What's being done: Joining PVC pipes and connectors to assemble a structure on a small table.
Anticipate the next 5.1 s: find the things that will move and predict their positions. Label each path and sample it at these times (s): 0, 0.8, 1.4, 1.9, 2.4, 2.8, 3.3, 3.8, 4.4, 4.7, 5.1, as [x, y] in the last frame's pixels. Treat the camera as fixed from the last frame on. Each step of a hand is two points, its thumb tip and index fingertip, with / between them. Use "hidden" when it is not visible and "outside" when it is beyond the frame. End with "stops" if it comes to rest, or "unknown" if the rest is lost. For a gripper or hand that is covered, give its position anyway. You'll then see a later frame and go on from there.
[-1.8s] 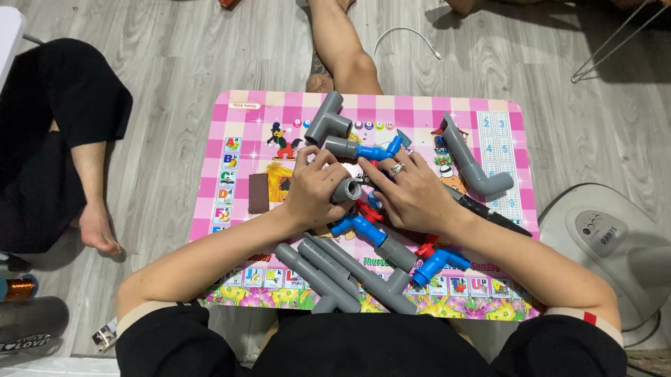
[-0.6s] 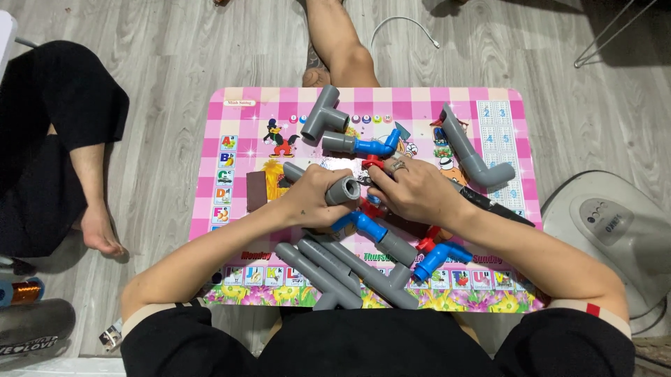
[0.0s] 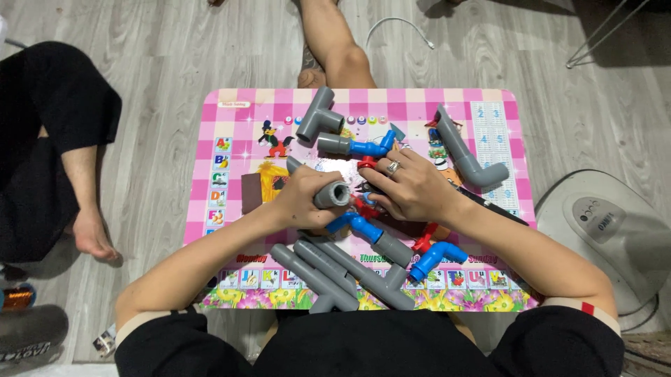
blue-handled cutting pliers: [369, 188] [378, 185] [385, 181] [367, 181] [370, 178] [370, 178] [368, 179] stops
left hand: [349, 202]/[337, 199] [350, 191]/[340, 187] [349, 189]/[332, 171] [345, 188]/[325, 172] [343, 185]/[325, 171] [348, 190]/[329, 173] [350, 191]/[330, 172] [351, 195]/[339, 187] [348, 193]/[339, 180] stops
right hand: [368, 197]/[358, 169] [373, 206]/[365, 185] [391, 197]/[367, 162] [370, 185]/[363, 174] [366, 182]/[365, 168] [366, 184]/[363, 169] [359, 182]/[359, 152] [360, 189]/[370, 170] [358, 188]/[361, 162] stops

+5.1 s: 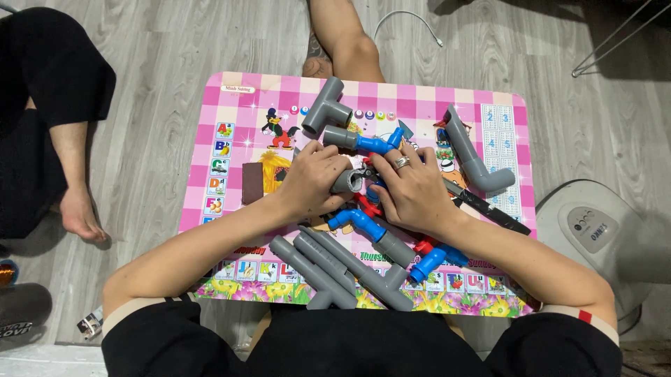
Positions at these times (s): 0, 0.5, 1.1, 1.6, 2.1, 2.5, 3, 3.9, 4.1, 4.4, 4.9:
gray PVC pipe with elbow and threaded connector: [340, 183] [340, 187] [337, 197] [326, 176] [332, 181] [333, 175] [329, 173] stops
blue-handled cutting pliers: [377, 178] [378, 181] [376, 197] [383, 185] [378, 185] [387, 183] [391, 170] [379, 170] stops
left hand: [361, 189]/[349, 170] [363, 198]/[353, 182] [355, 202]/[358, 193] [351, 173]/[351, 161] [356, 178]/[364, 172] [357, 172]/[362, 165] [353, 170]/[352, 161] [346, 166]/[344, 161] stops
right hand: [368, 184]/[369, 156] [375, 187]/[375, 166] [384, 191]/[373, 210] [380, 190]/[375, 166] [376, 191]/[374, 168] [378, 186]/[378, 160] [383, 174]/[382, 143] [382, 172]/[369, 149] [381, 169]/[371, 149] [379, 170]/[367, 150] [381, 171]/[365, 151]

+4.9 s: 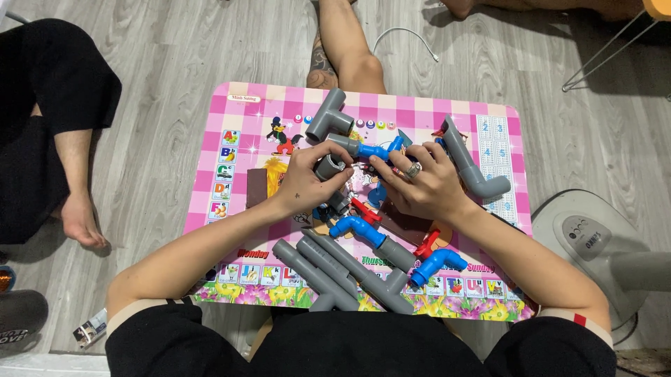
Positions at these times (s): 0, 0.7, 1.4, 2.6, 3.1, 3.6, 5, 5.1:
blue-handled cutting pliers: [381, 176] [378, 175] [380, 173] [393, 206] [389, 174] [383, 179] [383, 209] [389, 204]
left hand: [349, 173]/[350, 166] [349, 174]/[351, 166] [356, 178]/[354, 168] [355, 180]/[361, 196] [354, 177]/[355, 166] [359, 179]/[357, 173] [353, 209]/[350, 209] [356, 196]/[356, 194]
right hand: [383, 175]/[368, 155] [382, 176]/[367, 158] [383, 178]/[369, 158] [401, 191]/[367, 185] [399, 177]/[380, 158] [389, 183]/[372, 165] [394, 198]/[368, 195] [400, 193]/[374, 185]

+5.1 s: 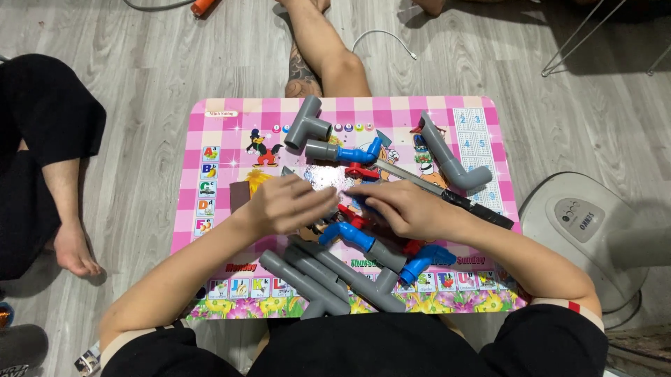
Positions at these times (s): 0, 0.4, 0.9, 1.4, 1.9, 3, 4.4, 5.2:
blue-handled cutting pliers: [367, 207] [366, 183] [360, 186] [362, 189] [373, 214] [359, 184] [370, 214] [363, 187]
left hand: [333, 203]/[334, 200] [328, 180]/[337, 188] [339, 193]/[343, 189] [338, 190]/[334, 186] [341, 206]/[328, 212] [339, 189]/[343, 183] [337, 192]/[328, 198] [321, 171]/[323, 169]
right hand: [376, 196]/[351, 190] [376, 189]/[356, 171] [368, 190]/[352, 173] [371, 194]/[354, 179] [373, 202]/[352, 204] [369, 190]/[350, 176] [375, 196]/[348, 204] [358, 190]/[345, 169]

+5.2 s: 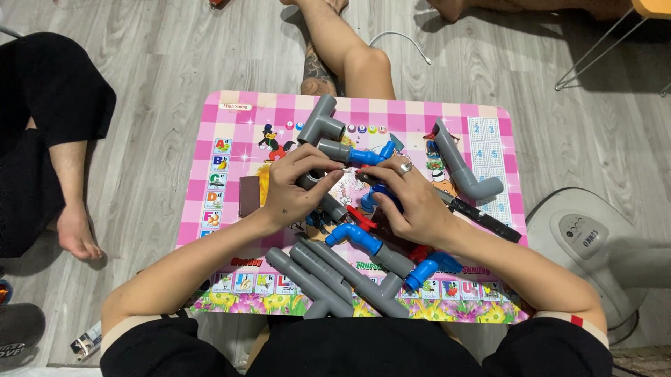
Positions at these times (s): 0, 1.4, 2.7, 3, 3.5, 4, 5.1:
gray PVC pipe with elbow and threaded connector: [320, 192] [320, 193] [322, 194] [322, 191] [323, 186] [326, 184] [336, 178]
blue-handled cutting pliers: [381, 190] [375, 188] [376, 192] [386, 179] [421, 156] [416, 147] [385, 183]
left hand: [340, 170]/[342, 168] [344, 174]/[344, 174] [345, 177]/[345, 175] [336, 176]/[342, 174] [335, 175]/[341, 168] [324, 181]/[343, 158] [349, 180]/[346, 148]
right hand: [376, 192]/[363, 170] [367, 195]/[361, 167] [369, 199]/[360, 173] [380, 184]/[375, 159] [429, 163]/[413, 136] [427, 146]/[414, 122] [380, 188]/[372, 162]

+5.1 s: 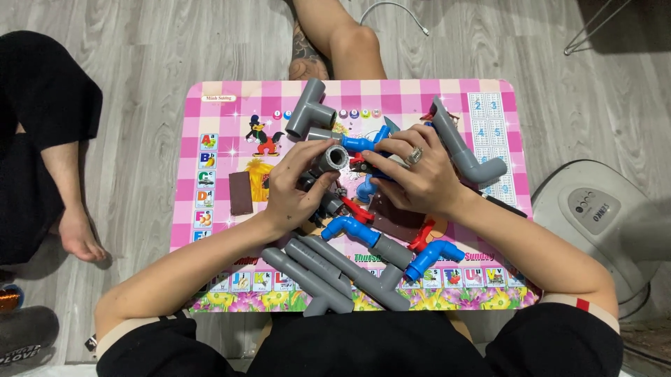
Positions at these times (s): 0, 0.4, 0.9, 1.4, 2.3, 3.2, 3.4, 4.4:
left hand: [338, 170]/[333, 138] [341, 174]/[340, 142] [343, 181]/[344, 145] [344, 191]/[346, 172] [349, 184]/[334, 156] [347, 187]/[343, 165] [348, 186]/[340, 167] [345, 186]/[332, 161]
right hand: [370, 177]/[360, 151] [365, 180]/[353, 153] [367, 179]/[359, 154] [362, 190]/[358, 161] [366, 184]/[366, 165] [359, 189]/[357, 162] [360, 183]/[358, 160] [363, 185]/[362, 167]

